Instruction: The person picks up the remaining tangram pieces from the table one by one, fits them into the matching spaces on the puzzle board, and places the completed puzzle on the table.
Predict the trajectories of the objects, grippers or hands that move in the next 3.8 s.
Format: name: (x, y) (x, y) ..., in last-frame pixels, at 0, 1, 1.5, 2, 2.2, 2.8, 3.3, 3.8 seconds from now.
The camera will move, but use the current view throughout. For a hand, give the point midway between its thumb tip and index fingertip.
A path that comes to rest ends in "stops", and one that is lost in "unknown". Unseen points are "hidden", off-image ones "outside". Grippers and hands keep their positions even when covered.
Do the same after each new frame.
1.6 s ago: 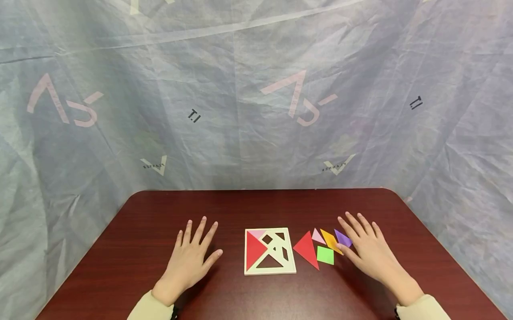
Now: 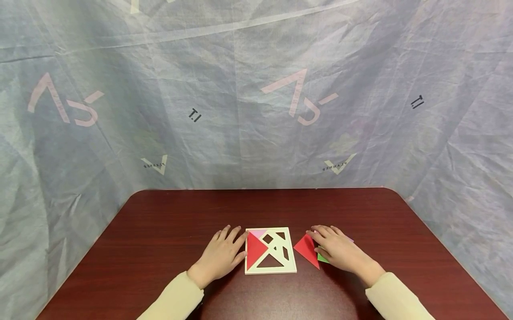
right hand: (312, 242) (309, 245) (309, 247) (307, 250) (308, 250) (305, 250) stops

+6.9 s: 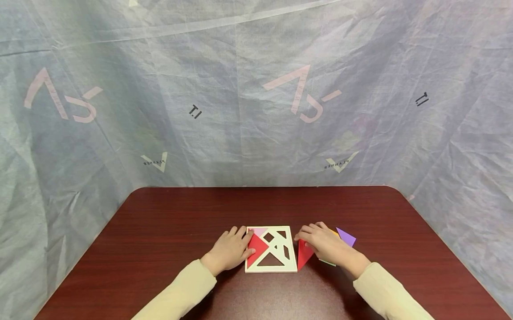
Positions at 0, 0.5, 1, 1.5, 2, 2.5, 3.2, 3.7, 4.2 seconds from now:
large red triangle piece: (305, 252) (305, 249) (307, 246) (308, 242) (307, 241) (301, 242) (291, 246) (282, 250) (276, 253)
right hand: (303, 243) (304, 241) (306, 238) (312, 234) (312, 232) (306, 234) (296, 237) (286, 242) (279, 244)

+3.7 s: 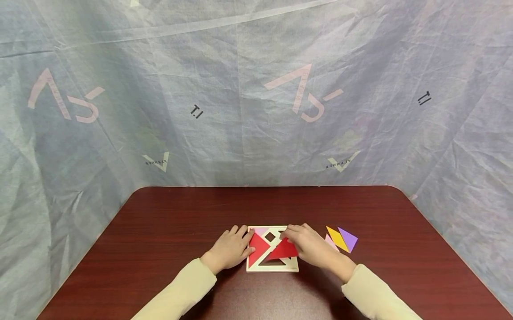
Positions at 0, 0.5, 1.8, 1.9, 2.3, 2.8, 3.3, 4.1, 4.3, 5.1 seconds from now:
large red triangle piece: (284, 250) (278, 253) (270, 260) stops
right hand: (288, 242) (280, 244) (271, 250) (270, 250) (270, 251) (271, 251) (272, 251) (271, 251) (271, 252) (274, 256)

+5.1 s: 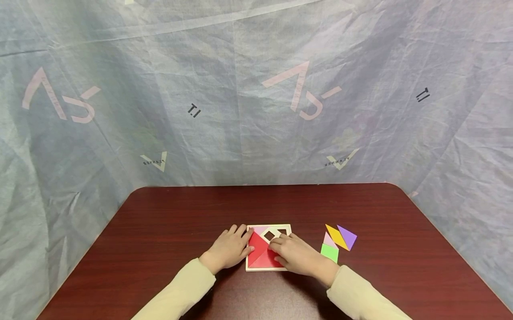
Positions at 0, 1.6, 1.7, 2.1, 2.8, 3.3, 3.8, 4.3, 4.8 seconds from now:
right hand: (273, 255) (276, 255) (277, 254) (285, 247) (305, 236) (319, 232) (330, 233) (334, 237) (336, 239)

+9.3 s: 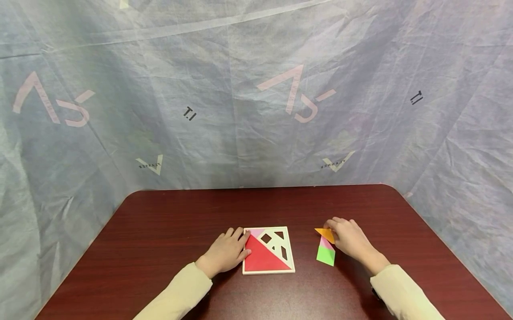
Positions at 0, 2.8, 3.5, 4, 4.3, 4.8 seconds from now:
orange parallelogram piece: (327, 235) (293, 241) (286, 244) (284, 246) stops
right hand: (330, 232) (296, 240) (288, 242) (284, 244) stops

